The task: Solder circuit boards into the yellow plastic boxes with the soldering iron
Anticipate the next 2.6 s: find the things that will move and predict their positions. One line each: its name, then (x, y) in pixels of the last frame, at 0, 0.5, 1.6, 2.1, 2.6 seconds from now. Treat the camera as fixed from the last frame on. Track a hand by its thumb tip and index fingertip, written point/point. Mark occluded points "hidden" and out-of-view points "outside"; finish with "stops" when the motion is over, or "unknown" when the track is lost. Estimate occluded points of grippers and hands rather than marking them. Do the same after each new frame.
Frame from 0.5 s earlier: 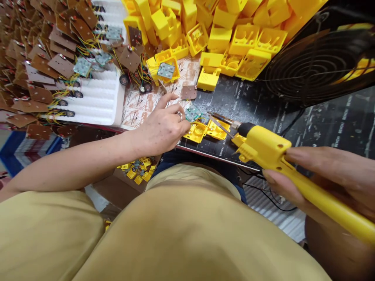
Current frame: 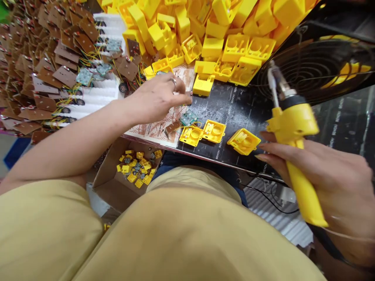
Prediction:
yellow soldering iron: (295, 142) (263, 123) (235, 114) (325, 161) hidden
yellow plastic box: (244, 141) (233, 137) (212, 138) (216, 137) (216, 137)
small brown circuit board: (187, 97) (178, 112) hidden hidden hidden
left hand: (175, 102)/(185, 103) (177, 105)/(180, 108) (197, 122)/(198, 128) (200, 126)/(197, 132) (203, 133)/(197, 136)
right hand: (254, 158)/(257, 147) (227, 149)/(231, 137) (211, 131)/(215, 122) (253, 172)/(263, 154) unknown

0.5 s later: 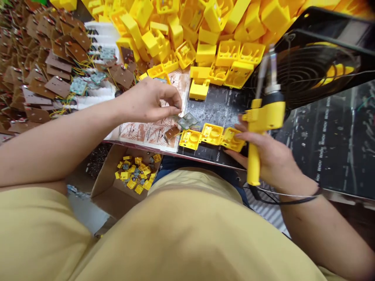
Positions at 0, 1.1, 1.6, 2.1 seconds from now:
yellow soldering iron: (260, 125) (233, 119) (324, 162) hidden
yellow plastic box: (233, 140) (212, 142) (215, 140) (215, 140)
left hand: (176, 111)/(178, 113) (197, 126)/(197, 132) (200, 130)/(196, 136) (203, 136)/(196, 139)
right hand: (227, 150)/(230, 140) (211, 135)/(215, 127) (256, 175)/(264, 157) unknown

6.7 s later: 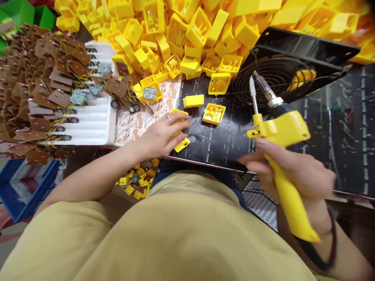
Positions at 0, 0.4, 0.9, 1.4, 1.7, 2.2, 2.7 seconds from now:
yellow soldering iron: (279, 148) (194, 134) (214, 126) (236, 129) (219, 133) (209, 126) (219, 129)
yellow plastic box: (179, 117) (158, 132) (176, 142) (181, 142) (187, 144) (166, 127) (172, 136)
yellow plastic box: (182, 144) (176, 142) (192, 148) (212, 138) (204, 145) (192, 139) (192, 141)
small green circuit board: (150, 93) (150, 93) (150, 93) (150, 93) (150, 93) (150, 93) (147, 83)
left hand: (183, 135)/(190, 126) (159, 141)/(167, 126) (168, 146)/(184, 131) (180, 150)/(185, 126) (165, 102)/(167, 90) (175, 126)/(165, 120) (156, 79)/(143, 80)
right hand: (238, 154)/(237, 144) (174, 161)/(180, 142) (201, 144)/(197, 137) (206, 150)/(212, 139) (198, 159)/(202, 143) (193, 147)/(190, 138) (196, 152)/(199, 137)

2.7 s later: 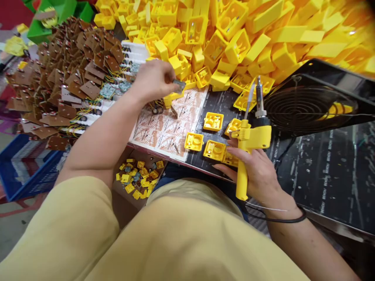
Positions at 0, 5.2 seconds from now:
yellow soldering iron: (247, 144) (251, 188)
yellow plastic box: (231, 158) (244, 161)
left hand: (189, 84)/(173, 82) (194, 136)/(193, 140)
right hand: (216, 163)/(225, 148) (231, 183)/(239, 187)

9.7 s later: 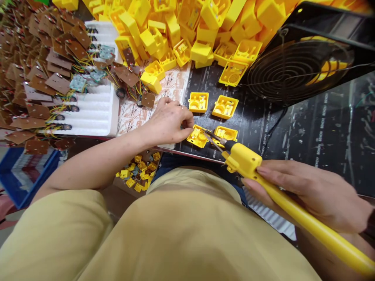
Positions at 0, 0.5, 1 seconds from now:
yellow soldering iron: (261, 176) (257, 174) (305, 151)
right hand: (245, 179)/(246, 175) (247, 176)/(253, 176) (254, 155)/(261, 137)

